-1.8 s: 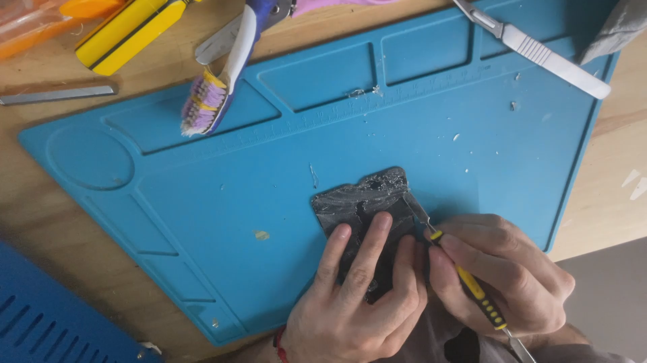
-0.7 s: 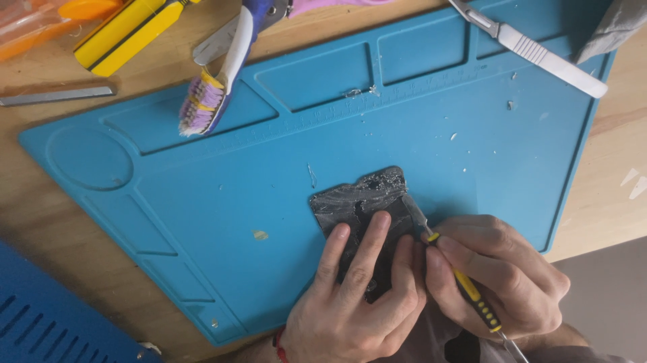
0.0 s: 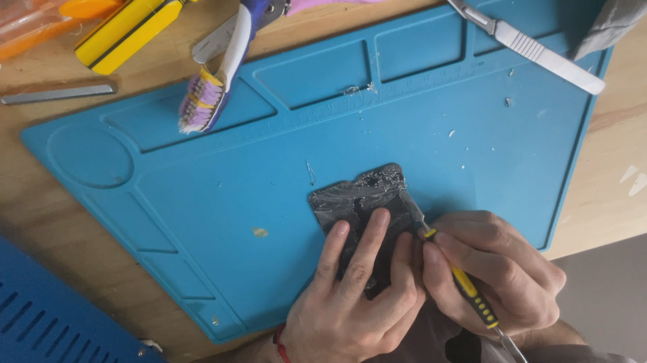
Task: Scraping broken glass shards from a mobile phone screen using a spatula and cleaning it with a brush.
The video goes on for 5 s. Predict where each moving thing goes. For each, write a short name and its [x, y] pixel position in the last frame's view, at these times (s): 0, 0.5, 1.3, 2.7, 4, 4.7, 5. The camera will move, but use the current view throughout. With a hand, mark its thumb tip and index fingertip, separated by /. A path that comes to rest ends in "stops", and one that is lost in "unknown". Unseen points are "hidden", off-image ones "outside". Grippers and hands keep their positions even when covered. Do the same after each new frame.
yellow and black handled metal spatula: [459, 276] [475, 281] [455, 278] [458, 282] [454, 287] stops
left hand: [422, 268]/[418, 250] [422, 270]/[419, 255] [422, 281]/[411, 265] [421, 282]/[413, 261] [422, 283]/[414, 263] stops
right hand: [430, 245]/[443, 245] [446, 253]/[458, 250] [426, 244]/[440, 242] [429, 251]/[443, 249] [429, 252]/[443, 255] [427, 249]/[439, 253] [426, 244]/[440, 253]

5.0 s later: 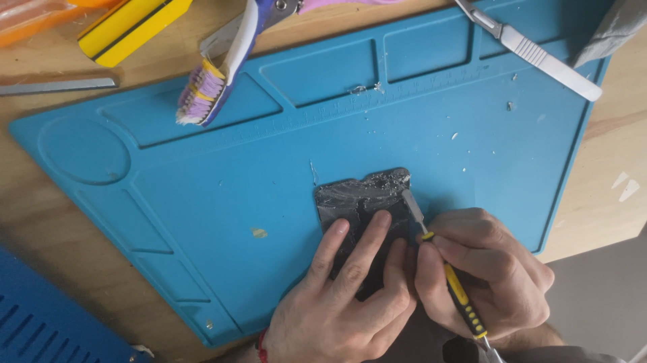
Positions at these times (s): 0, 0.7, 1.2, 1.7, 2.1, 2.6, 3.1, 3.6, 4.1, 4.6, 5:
yellow and black handled metal spatula: [454, 282] [457, 285] [454, 272] [451, 267] [482, 273] [472, 282] [466, 281] [459, 277] [504, 267] [469, 264] [464, 260]
cracked black phone screen: [371, 245] [371, 245] [371, 245] [369, 244] [368, 243] [365, 243] [364, 244] [363, 244] [357, 246] [350, 247] [351, 244]
left hand: [422, 282]/[419, 261] [424, 283]/[420, 260] [421, 284]/[414, 264] [413, 288]/[417, 256] [420, 285]/[407, 267] [411, 286]/[402, 264] [407, 286]/[400, 263] [406, 288]/[405, 265] [396, 294]/[388, 267] [379, 296]/[379, 270] [378, 296]/[378, 273]
right hand: [428, 243]/[442, 252] [430, 242]/[440, 251] [424, 239]/[438, 239] [420, 233]/[432, 233] [454, 247]/[472, 247] [444, 254]/[462, 251] [437, 252]/[452, 251] [428, 246]/[447, 248] [468, 230]/[485, 238] [437, 241]/[447, 234] [432, 239]/[442, 230]

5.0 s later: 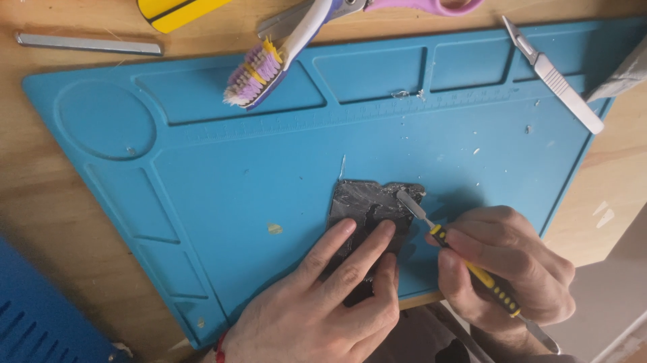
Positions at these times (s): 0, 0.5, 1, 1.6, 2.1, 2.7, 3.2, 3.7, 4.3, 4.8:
yellow and black handled metal spatula: [475, 271] [470, 273] [479, 259] [455, 284] [451, 269] [461, 297] [454, 302] [455, 306] [452, 291] [470, 269]
left hand: [392, 302]/[390, 279] [393, 304]/[389, 279] [394, 301]/[387, 281] [390, 303]/[385, 284] [388, 307]/[385, 285] [397, 307]/[387, 281] [382, 315]/[390, 287] [394, 308]/[387, 279] [392, 309]/[387, 281] [398, 309]/[386, 281]
right hand: [445, 249]/[455, 241] [441, 253]/[453, 244] [456, 237]/[462, 230] [429, 267]/[440, 255] [425, 245]/[436, 238] [437, 276]/[449, 267] [435, 270]/[439, 266] [436, 276]/[444, 272] [434, 257]/[440, 257] [446, 239]/[456, 238]

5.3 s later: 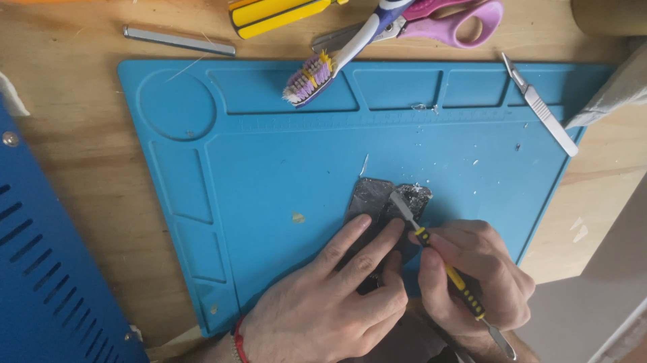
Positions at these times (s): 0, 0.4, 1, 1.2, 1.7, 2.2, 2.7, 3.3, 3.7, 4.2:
yellow and black handled metal spatula: [452, 274] [438, 272] [435, 275] [446, 272] [439, 266] [438, 272] [441, 275] [502, 249] [427, 191] [624, 252]
left hand: [402, 290]/[395, 275] [395, 295]/[409, 271] [394, 292]/[413, 269] [396, 291]/[394, 274] [393, 290]/[405, 275] [393, 291]/[410, 268] [393, 290]/[402, 272] [397, 298]/[393, 276] [400, 298]/[392, 275] [402, 299]/[392, 281]
right hand: [431, 245]/[435, 244] [420, 243]/[425, 243] [416, 244]/[425, 249] [428, 245]/[437, 243] [419, 235]/[429, 240] [418, 242]/[430, 244] [419, 247]/[432, 250] [473, 214]/[493, 213] [426, 185]/[407, 163] outside/[611, 259]

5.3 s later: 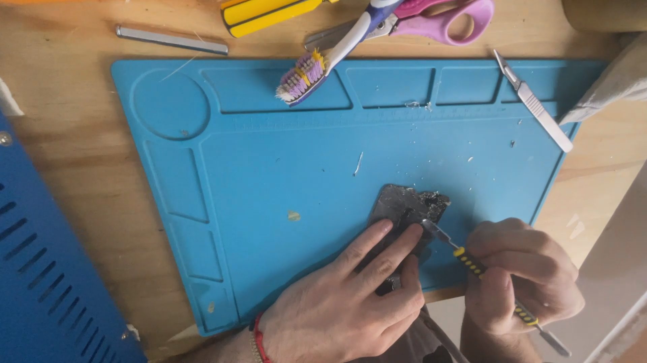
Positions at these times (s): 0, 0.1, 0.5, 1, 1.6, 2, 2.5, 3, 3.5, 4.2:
yellow and black handled metal spatula: [493, 286] [495, 277] [603, 275] outside [541, 276] outside outside [640, 232] [594, 264] outside
cracked black phone screen: [395, 242] [395, 238] [387, 236] [366, 256] [359, 246] [365, 244] [361, 242] [370, 244] stops
left hand: [416, 299]/[409, 281] [418, 297]/[411, 276] [415, 287]/[416, 268] [408, 325]/[406, 277] [403, 314]/[399, 270] [408, 311]/[403, 270] [398, 310]/[399, 265] [410, 324]/[400, 266] [408, 313]/[402, 268] [405, 309]/[402, 268]
right hand: [500, 268]/[490, 261] [497, 265]/[490, 244] [630, 279]/[597, 274] outside/[603, 238] [532, 302]/[504, 283] [571, 268]/outside [575, 319]/outside [602, 271]/outside [556, 249]/[571, 282] outside/[641, 292]

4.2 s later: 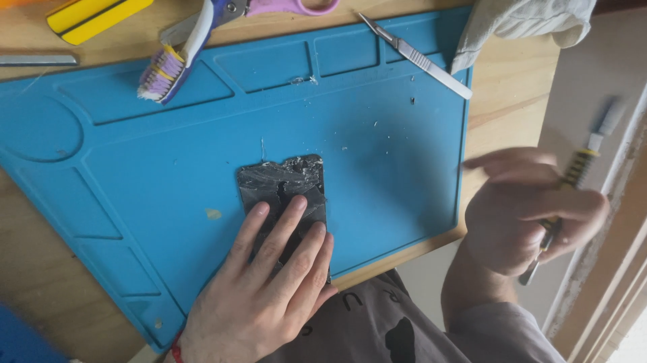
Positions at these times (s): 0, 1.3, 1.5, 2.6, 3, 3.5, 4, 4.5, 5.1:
yellow and black handled metal spatula: [566, 194] [392, 239] [507, 194] [555, 197] [509, 205] [508, 233] [506, 221] [524, 191] [515, 201]
cracked black phone screen: [287, 225] [271, 214] [277, 219] [274, 217] [256, 210] [256, 210] [256, 210] [256, 210] [258, 233]
left hand: [341, 279]/[330, 242] [317, 256]/[316, 242] [315, 255]/[318, 240] [349, 256]/[337, 257] [456, 275]/[383, 284] [392, 241]/[418, 254] [359, 262]/[381, 262] [216, 66]/[265, 84] [339, 277]/[265, 223]
right hand: [541, 203]/[531, 210] [373, 224]/[390, 223] [517, 195]/[502, 186] [565, 186]/[547, 191] [517, 197]/[501, 198] [523, 236]/[505, 224] [519, 214]/[503, 212] [531, 189]/[521, 187] [532, 198]/[492, 185]

